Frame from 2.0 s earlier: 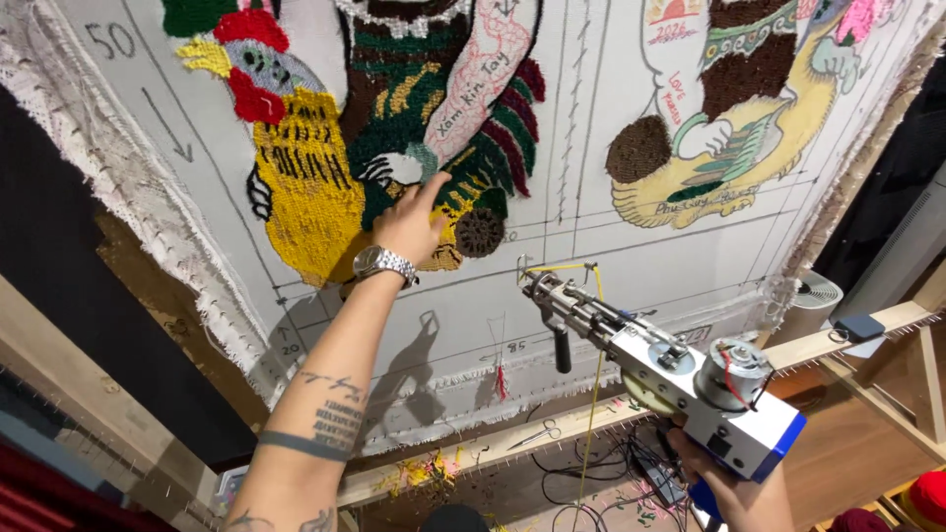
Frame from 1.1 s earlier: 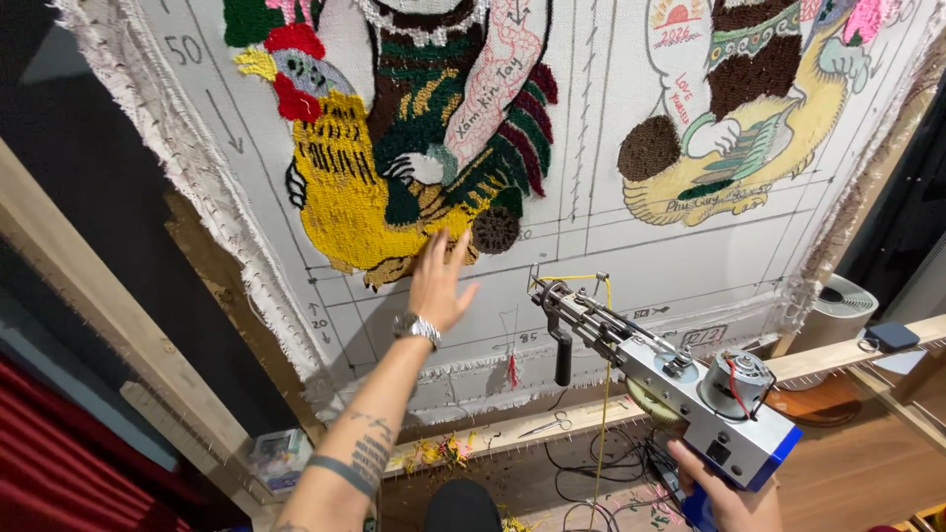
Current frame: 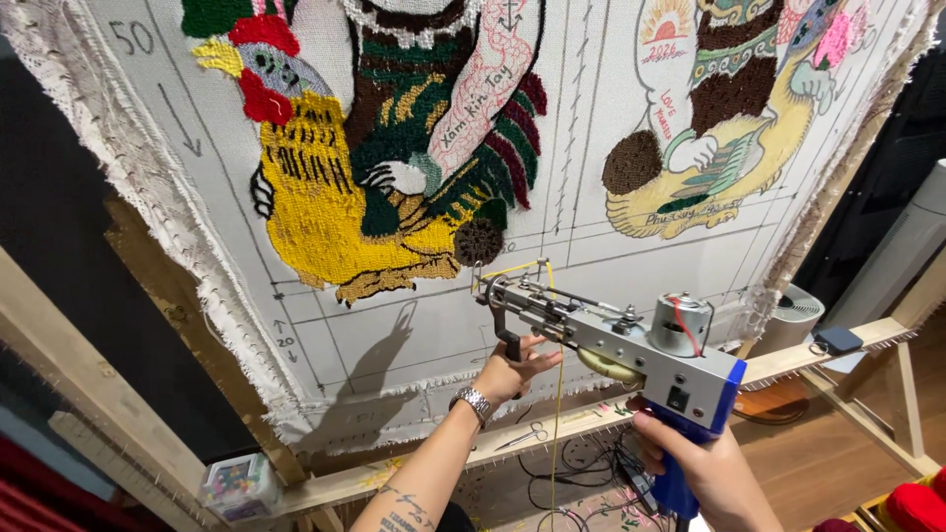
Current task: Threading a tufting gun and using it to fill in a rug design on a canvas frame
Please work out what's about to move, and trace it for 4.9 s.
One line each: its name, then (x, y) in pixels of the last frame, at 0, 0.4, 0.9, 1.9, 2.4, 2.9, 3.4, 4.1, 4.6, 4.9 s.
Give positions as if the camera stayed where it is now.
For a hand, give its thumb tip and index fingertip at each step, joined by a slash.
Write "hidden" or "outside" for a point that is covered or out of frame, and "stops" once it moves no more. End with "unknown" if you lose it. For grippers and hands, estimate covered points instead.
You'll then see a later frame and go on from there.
silver and blue tufting gun: (633, 352) (624, 359) (634, 370) (639, 363) (671, 349) (659, 328) (619, 287) (589, 281) (556, 270) (538, 263)
yellow yarn strand: (560, 387) (549, 385) (550, 385) (544, 383) (558, 365) (554, 345) (529, 309) (509, 298) (485, 288) (470, 281)
left hand: (559, 360)/(549, 337) (545, 359)/(553, 351) (552, 351)/(554, 358) (548, 355)/(552, 358) (564, 345)/(561, 354) (556, 309)/(551, 303) (520, 274)/(512, 281) (507, 266)/(499, 273) (470, 244)/(462, 256) (458, 234)/(441, 248)
right hand: (636, 419)/(642, 414) (631, 429)/(626, 421) (651, 441)/(653, 432) (645, 435)/(644, 430) (670, 421)/(669, 424) (652, 393)/(645, 377) (598, 343)/(603, 343) (558, 337)/(558, 326) (506, 315)/(506, 320) (476, 306)/(479, 297)

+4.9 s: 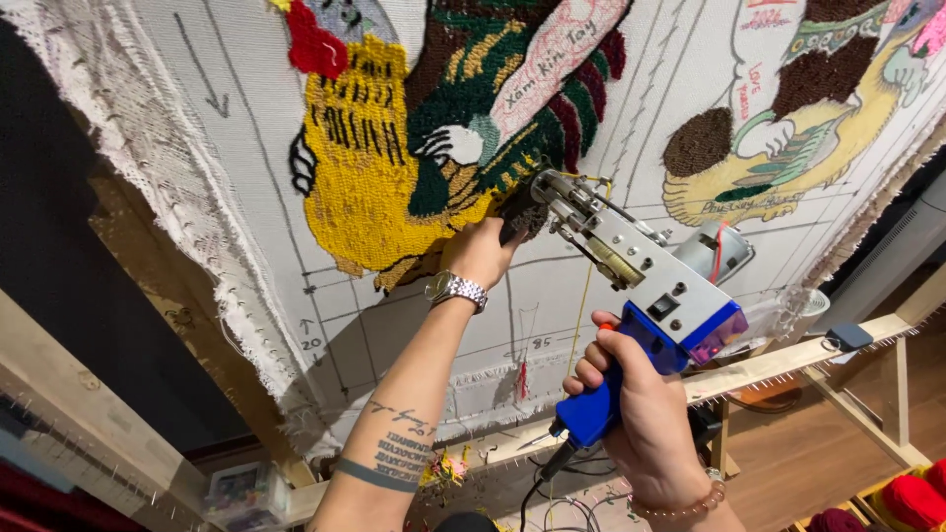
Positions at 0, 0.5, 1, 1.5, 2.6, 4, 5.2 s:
silver and blue tufting gun: (650, 270) (646, 253) (657, 250) (692, 276) (837, 318) (751, 301) (728, 279)
yellow yarn strand: (584, 296) (564, 286) (567, 286) (601, 281) (693, 320) (620, 325) (626, 319)
left hand: (527, 227)/(500, 242) (502, 235)/(493, 235) (510, 228)/(501, 230) (593, 243)/(594, 245) (623, 262)/(631, 259) (632, 301)/(621, 286) (614, 284)/(605, 285)
right hand: (597, 329)/(594, 316) (592, 311)/(591, 295) (609, 310)/(608, 299) (674, 345)/(660, 326) (847, 402)/(811, 392) (737, 386)/(715, 372) (702, 363)/(677, 339)

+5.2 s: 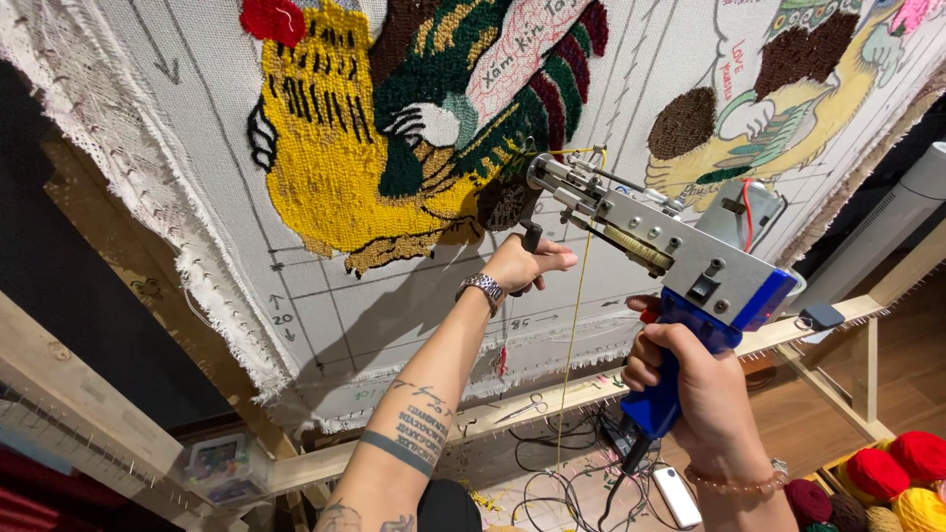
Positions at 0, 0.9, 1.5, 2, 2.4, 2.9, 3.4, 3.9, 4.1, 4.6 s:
silver and blue tufting gun: (680, 251) (632, 236) (646, 227) (748, 249) (747, 260) (694, 252) (655, 238) (622, 221) stops
yellow yarn strand: (579, 288) (563, 269) (547, 241) (596, 281) (620, 284) (578, 275) (564, 264) (541, 245) stops
left hand: (576, 257)/(570, 258) (506, 206)/(487, 222) (549, 217)/(551, 219) (630, 245)/(623, 264) (629, 254)/(635, 244) (603, 240)/(607, 240) (583, 220)/(582, 233) (562, 208)/(557, 209) (564, 203)/(559, 200) (569, 200)/(570, 208)
right hand: (646, 329)/(627, 307) (579, 296)/(582, 286) (605, 291)/(590, 271) (725, 345)/(745, 371) (733, 357)/(716, 337) (684, 328)/(670, 305) (641, 307)/(633, 284) (608, 279)/(609, 268) (609, 274)/(619, 266) (648, 285)/(642, 248)

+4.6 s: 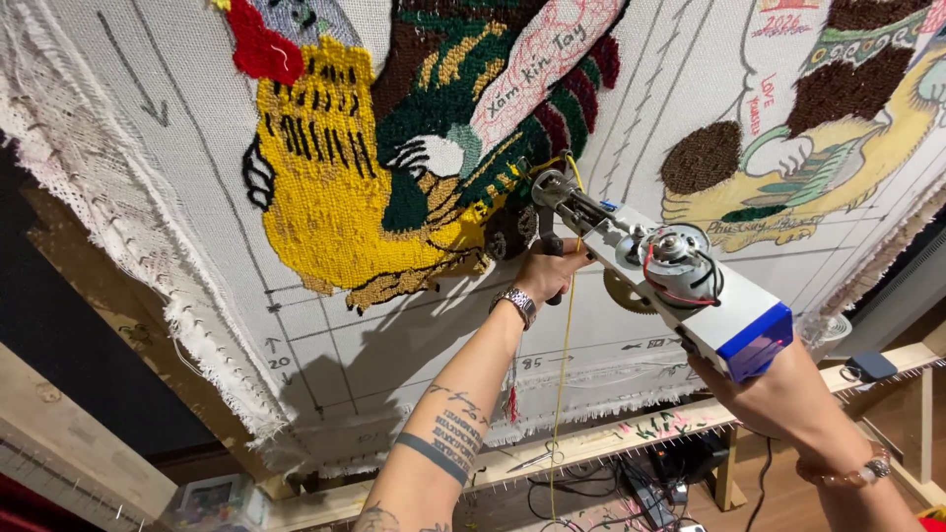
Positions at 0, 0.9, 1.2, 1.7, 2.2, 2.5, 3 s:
silver and blue tufting gun: (658, 272) (674, 261) (677, 266) (695, 261) (674, 261) (658, 255) (741, 249)
yellow yarn strand: (571, 299) (601, 298) (602, 297) (609, 300) (599, 301) (582, 297) (601, 295)
left hand: (597, 249)/(597, 257) (589, 241)/(591, 242) (592, 246)/(592, 244) (587, 253)/(598, 245) (591, 250)/(601, 240) (588, 245)/(590, 231) (594, 255)/(617, 239)
right hand: (692, 358)/(684, 314) (684, 341)/(686, 309) (686, 344)/(689, 313) (702, 338)/(703, 295) (716, 339)/(712, 282) (704, 328)/(708, 303) (748, 324)/(771, 343)

